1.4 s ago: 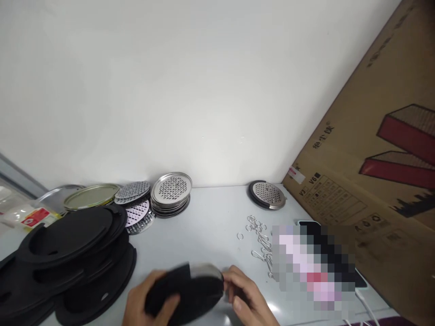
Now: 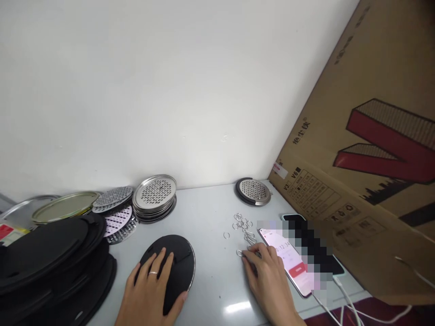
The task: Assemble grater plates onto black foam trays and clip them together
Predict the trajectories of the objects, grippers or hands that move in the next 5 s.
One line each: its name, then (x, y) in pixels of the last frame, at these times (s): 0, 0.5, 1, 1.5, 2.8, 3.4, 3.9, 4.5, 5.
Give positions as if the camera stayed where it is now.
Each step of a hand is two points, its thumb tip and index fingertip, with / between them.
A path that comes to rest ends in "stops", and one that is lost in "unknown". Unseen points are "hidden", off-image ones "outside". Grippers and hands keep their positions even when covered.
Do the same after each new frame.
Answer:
metal wire hook clip: (241, 254) (229, 267) (228, 267) (226, 266) (199, 269) (200, 271) (200, 271) (196, 282) (195, 281)
small metal ring: (226, 235) (226, 235) (213, 246) (194, 260) (189, 280) (187, 282) (192, 287) hidden hidden
left hand: (178, 286)/(175, 255) (221, 241)/(224, 237) unknown
right hand: (247, 258)/(242, 259) (244, 267)/(237, 269) (233, 275)/(225, 269) (221, 256)/(225, 270) (188, 279)/(204, 281) (189, 281)/(204, 288) (191, 279)/(205, 284) (188, 295)/(201, 294) (187, 294)/(201, 294)

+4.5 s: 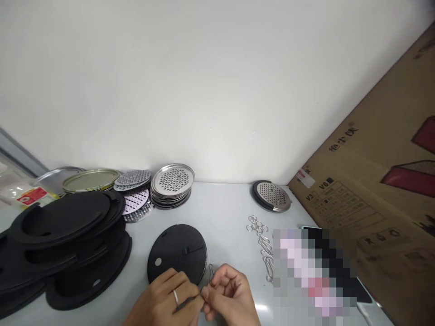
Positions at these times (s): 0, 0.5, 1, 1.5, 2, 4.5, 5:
metal wire hook clip: (211, 275) (209, 274) (216, 279) (209, 287) (214, 294) (211, 306) (220, 301)
small metal ring: hidden hidden (201, 291) (203, 283) (208, 289) (208, 313) (213, 307)
left hand: (189, 295)/(197, 311) (192, 294)/(195, 311) (190, 293)/(196, 302) (194, 283)/(197, 296) (196, 285)/(202, 298) unknown
right hand: (203, 287)/(214, 288) (203, 286)/(214, 288) (212, 291)/(223, 299) (208, 291)/(207, 289) (212, 306)/(208, 306) (225, 299)/(208, 301) (220, 302)/(219, 302)

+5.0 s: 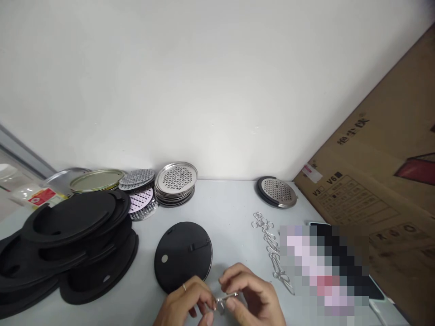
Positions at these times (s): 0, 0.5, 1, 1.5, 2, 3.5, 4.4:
metal wire hook clip: (226, 297) (218, 289) (215, 242) (210, 240) (209, 240) (212, 245) (212, 248)
right hand: (227, 299)/(226, 298) (213, 291)/(211, 293) (219, 245)/(218, 260) (213, 243)/(214, 257) (213, 246)/(210, 254) (216, 252)/(215, 262) (212, 252)/(210, 261)

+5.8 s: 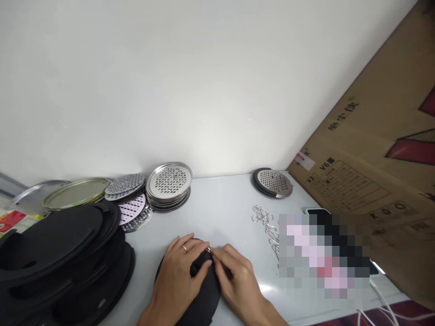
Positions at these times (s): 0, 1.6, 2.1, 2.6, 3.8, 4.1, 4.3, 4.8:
metal wire hook clip: (209, 250) (203, 265) (206, 274) (209, 284) (216, 276) (216, 252) (212, 250) (211, 248)
left hand: (201, 259)/(209, 246) (205, 277)/(212, 285) unknown
right hand: (216, 259)/(205, 261) (218, 275)/(209, 280) (218, 282)/(220, 258) unknown

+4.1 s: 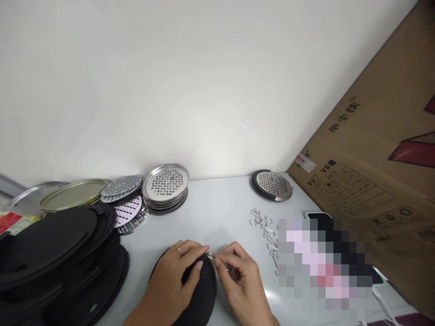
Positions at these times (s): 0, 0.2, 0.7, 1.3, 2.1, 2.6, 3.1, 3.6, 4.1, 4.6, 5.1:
black foam tray with grater plate: (184, 287) (183, 291) (182, 296) (182, 290) (183, 296) stops
metal wire hook clip: (211, 257) (207, 255) (206, 253) (205, 257) (206, 256) (206, 260) (205, 264) (204, 264) (205, 266) stops
left hand: (198, 264)/(211, 250) (199, 272)/(206, 248) (198, 267)/(207, 250) (197, 251)/(206, 256) (199, 252)/(205, 260) (199, 255)/(204, 264) (199, 258)/(202, 267) (199, 259)/(199, 270) (200, 260)/(199, 270) (201, 260)/(200, 269) (198, 257)/(199, 263)
right hand: (214, 259)/(209, 269) (213, 258)/(202, 261) (210, 260)/(200, 258) (210, 262)/(199, 257) (212, 266)/(204, 273) (213, 271)/(202, 264) (211, 274)/(202, 267) (210, 275)/(200, 270) (209, 276)/(200, 269) (209, 278)/(201, 271) (210, 281)/(200, 271)

